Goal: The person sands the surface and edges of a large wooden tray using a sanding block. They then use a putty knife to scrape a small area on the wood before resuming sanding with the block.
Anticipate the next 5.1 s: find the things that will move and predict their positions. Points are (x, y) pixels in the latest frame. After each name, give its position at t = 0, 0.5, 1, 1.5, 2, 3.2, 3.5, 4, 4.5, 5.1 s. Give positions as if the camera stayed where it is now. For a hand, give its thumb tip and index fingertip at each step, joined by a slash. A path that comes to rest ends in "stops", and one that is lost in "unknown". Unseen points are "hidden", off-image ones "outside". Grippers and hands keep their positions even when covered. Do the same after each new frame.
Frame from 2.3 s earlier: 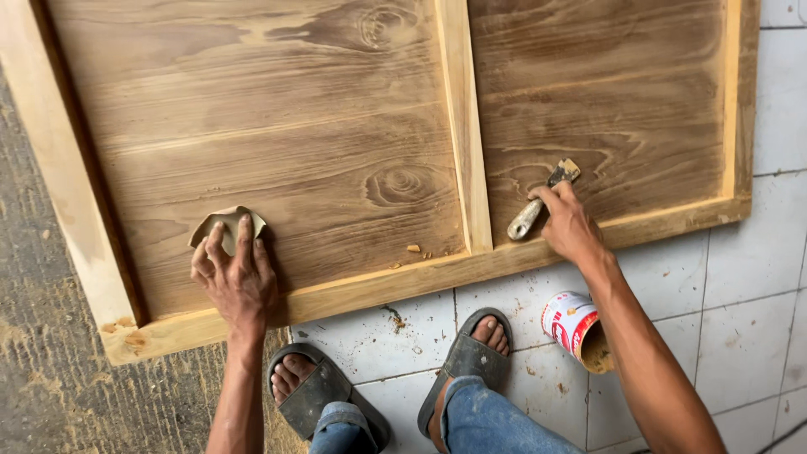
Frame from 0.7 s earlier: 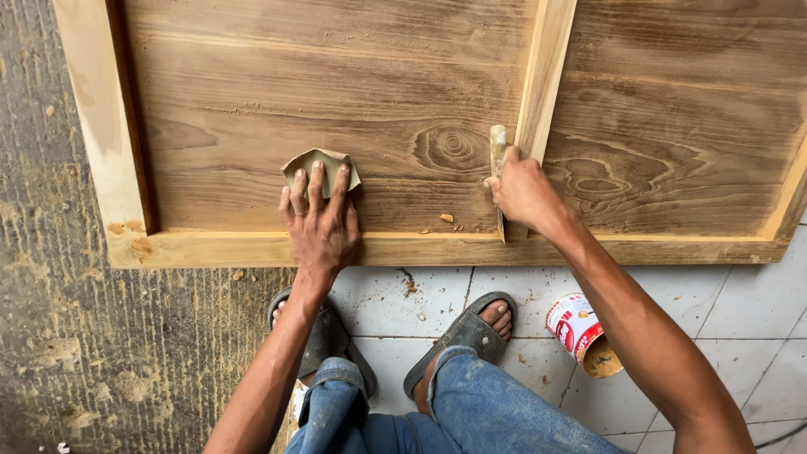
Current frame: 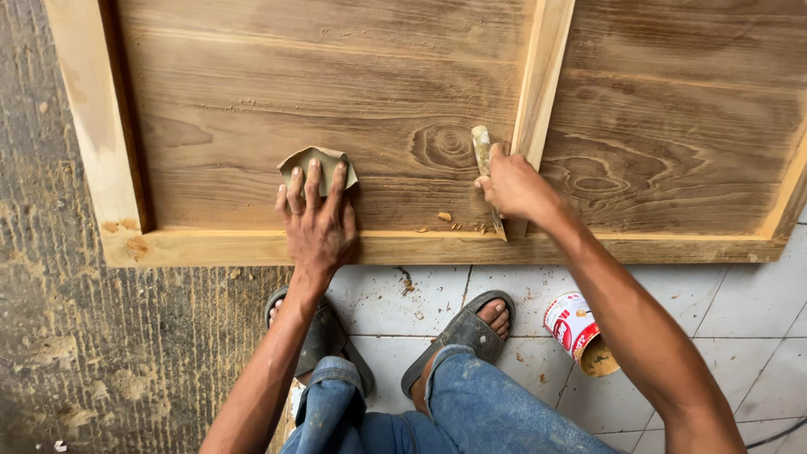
folded piece of sandpaper: (317, 168) (319, 168) (317, 168) (318, 169) (318, 171) (425, 236) (241, 195) (80, 206) (92, 210) (98, 211)
putty knife with pale handle: (488, 180) (489, 179) (445, 184) (428, 191) (414, 176) (529, 144) (555, 140) (234, 220) (186, 211) (166, 189)
left hand: (344, 203)/(344, 166) (344, 205)/(345, 166) (345, 204)/(345, 167) (345, 204)/(344, 167) (342, 203)/(341, 169) (409, 251)/(418, 246) (231, 226)/(240, 212) (83, 221)/(84, 209) (96, 217)/(99, 206) (100, 223)/(104, 211)
right hand: (478, 192)/(494, 174) (483, 182)/(491, 160) (459, 209)/(458, 194) (441, 217)/(440, 195) (415, 195)/(422, 180) (517, 158)/(523, 156) (541, 162)/(524, 137) (278, 225)/(247, 208) (227, 216)/(202, 210) (197, 162)/(172, 189)

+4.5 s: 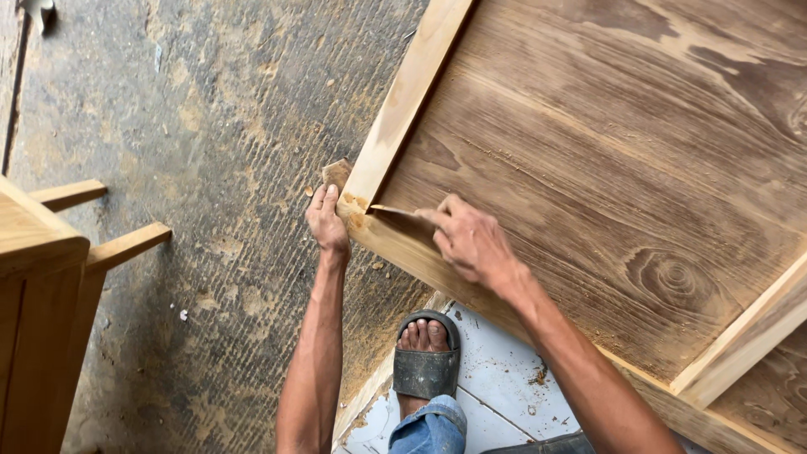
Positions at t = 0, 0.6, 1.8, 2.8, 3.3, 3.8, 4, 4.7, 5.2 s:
folded piece of sandpaper: (335, 175) (337, 178) (339, 174) (340, 174) (343, 172) (345, 173) (322, 179) (511, 245) (547, 291)
putty knife with pale handle: (411, 214) (402, 188) (418, 197) (398, 226) (396, 255) (378, 244) (376, 257) (617, 385) (626, 368)
left hand: (335, 182)/(340, 174) (335, 187)/(340, 178) (337, 186)/(343, 181) (339, 184)/(343, 177) (343, 185)/(348, 178) (336, 187)/(341, 180) (317, 193)/(326, 186) (525, 274)/(529, 267) (569, 326)/(570, 316)
right hand: (441, 234)/(420, 218) (436, 178)/(404, 189) (451, 197)/(426, 208) (437, 242)/(406, 232) (421, 284)/(390, 262) (389, 274)/(370, 240) (384, 288)/(378, 238) (618, 404)/(631, 363) (609, 389)/(628, 353)

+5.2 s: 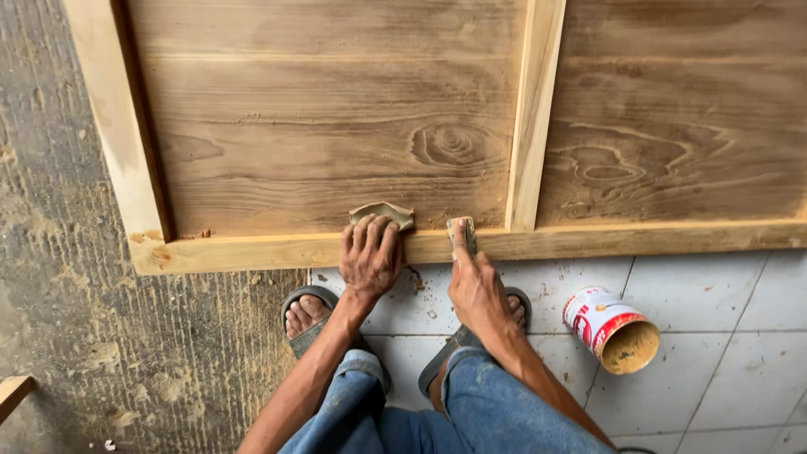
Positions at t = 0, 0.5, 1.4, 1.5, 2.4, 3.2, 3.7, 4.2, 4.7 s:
folded piece of sandpaper: (382, 217) (383, 217) (400, 234) (420, 277) (420, 329) stops
putty knife with pale handle: (463, 242) (479, 262) (527, 351) (533, 329) (548, 341) (637, 302) (686, 362) (684, 359) (609, 297)
red and white can of wood filler: (610, 329) (610, 329) (610, 329) (610, 329) (610, 329) (620, 334) (641, 335) (639, 332) (639, 310)
left hand: (397, 236)/(396, 227) (398, 236)/(396, 229) (410, 270)/(413, 264) (427, 308)/(426, 300) (460, 244)/(466, 242) (488, 270)/(490, 288) (646, 355)/(675, 362) (511, 224)/(529, 212) (402, 227)/(405, 231)
right hand: (458, 267)/(459, 229) (474, 287)/(478, 245) (515, 317)/(516, 276) (538, 310)/(524, 278) (549, 359)/(549, 326) (635, 337)/(648, 311) (682, 342)/(681, 331) (667, 350)/(676, 355) (596, 309)/(598, 291)

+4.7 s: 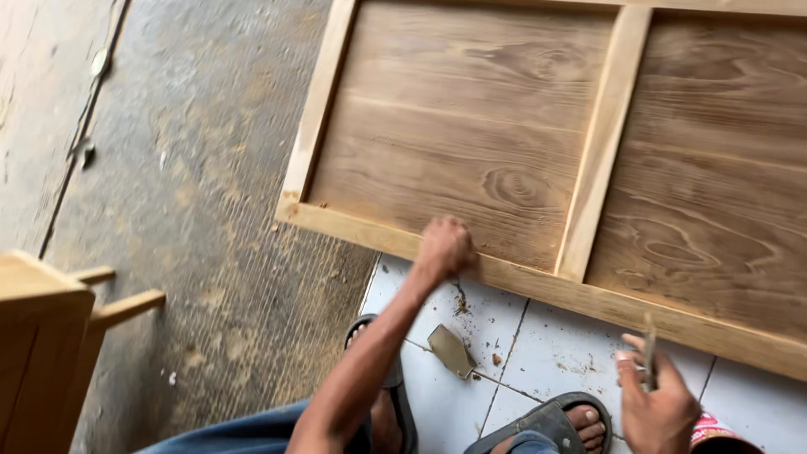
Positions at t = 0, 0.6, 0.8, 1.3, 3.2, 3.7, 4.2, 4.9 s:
folded piece of sandpaper: (450, 351) (450, 351) (450, 351) (450, 351) hidden hidden (637, 365) (586, 331)
putty knife with pale handle: (648, 358) (615, 351) (618, 354) (545, 358) (571, 375) stops
left hand: (459, 244)/(461, 250) (424, 229)/(429, 232) (346, 204)/(343, 202) (327, 194)/(327, 189) (566, 327)/(586, 285) (568, 314)/(584, 279) (570, 308)/(579, 276) (558, 313)/(573, 281)
right hand: (626, 356)/(631, 339) (598, 358)/(603, 343) (602, 360)/(606, 347) (549, 380)/(553, 350) unknown

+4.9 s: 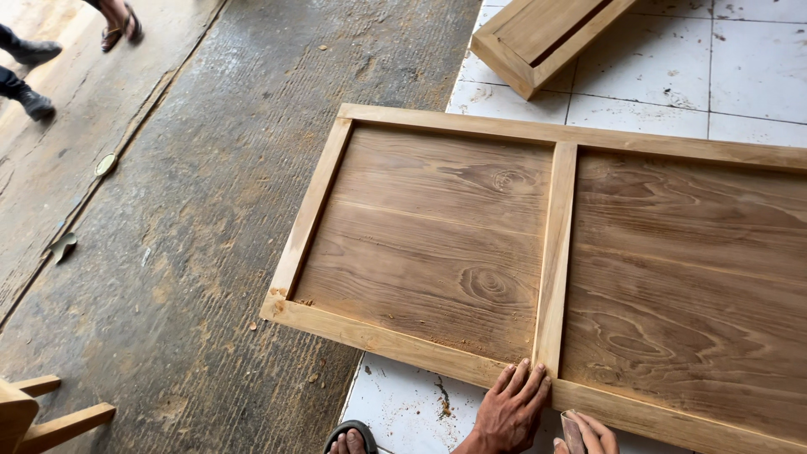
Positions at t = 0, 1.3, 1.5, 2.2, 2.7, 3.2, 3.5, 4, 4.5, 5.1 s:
folded piece of sandpaper: (572, 435) (589, 427) (591, 427) (593, 425) (588, 423) (590, 415) (607, 417) (631, 436) (675, 424) (806, 452)
left hand: (541, 414)/(550, 380) (558, 418)/(577, 392) (558, 417)/(578, 390) (565, 417)/(583, 390) (568, 422)/(583, 383) (579, 417)/(588, 381) (559, 357)/(531, 319) (554, 353)/(552, 323) (554, 357)/(547, 330) (547, 351)/(541, 328)
right hand: (557, 440)/(568, 412) (573, 434)/(579, 405) (575, 432)/(582, 405) (576, 427)/(586, 404) (578, 425)/(585, 404) (582, 416)/(590, 399) (602, 415)/(620, 399) (638, 441)/(644, 418) (659, 439)/(680, 410) (765, 423)/outside

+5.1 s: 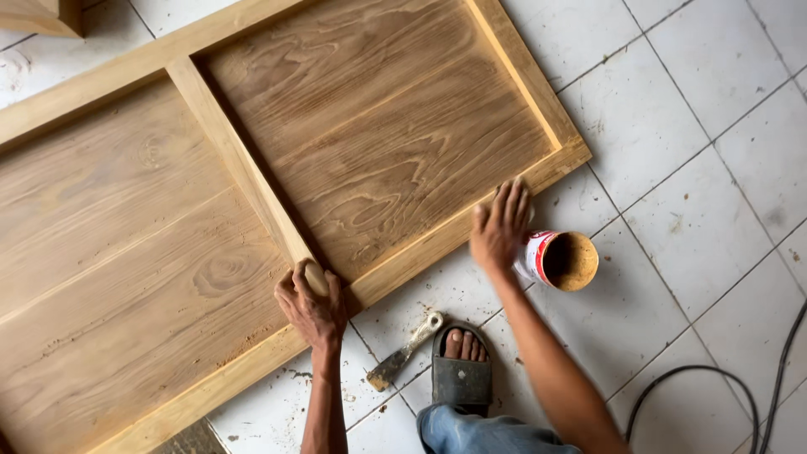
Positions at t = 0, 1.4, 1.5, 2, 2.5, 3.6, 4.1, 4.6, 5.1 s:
folded piece of sandpaper: (511, 195) (548, 174) (545, 171) (544, 176) (584, 143) (564, 154) (593, 136) (566, 155) (589, 142)
left hand: (327, 275)/(305, 263) (306, 305)/(316, 282) (319, 292)/(337, 280) (387, 269)/(378, 249) (385, 267)/(379, 247) (388, 274)/(379, 252) (387, 266)/(381, 246) stops
right hand: (477, 203)/(505, 181) (515, 178)/(543, 160) (509, 172)/(542, 158) (508, 185)/(540, 168) (562, 136)/(590, 131) (537, 165)/(556, 149) (571, 128)/(591, 125) (542, 161)/(563, 144) (566, 139)/(583, 129)

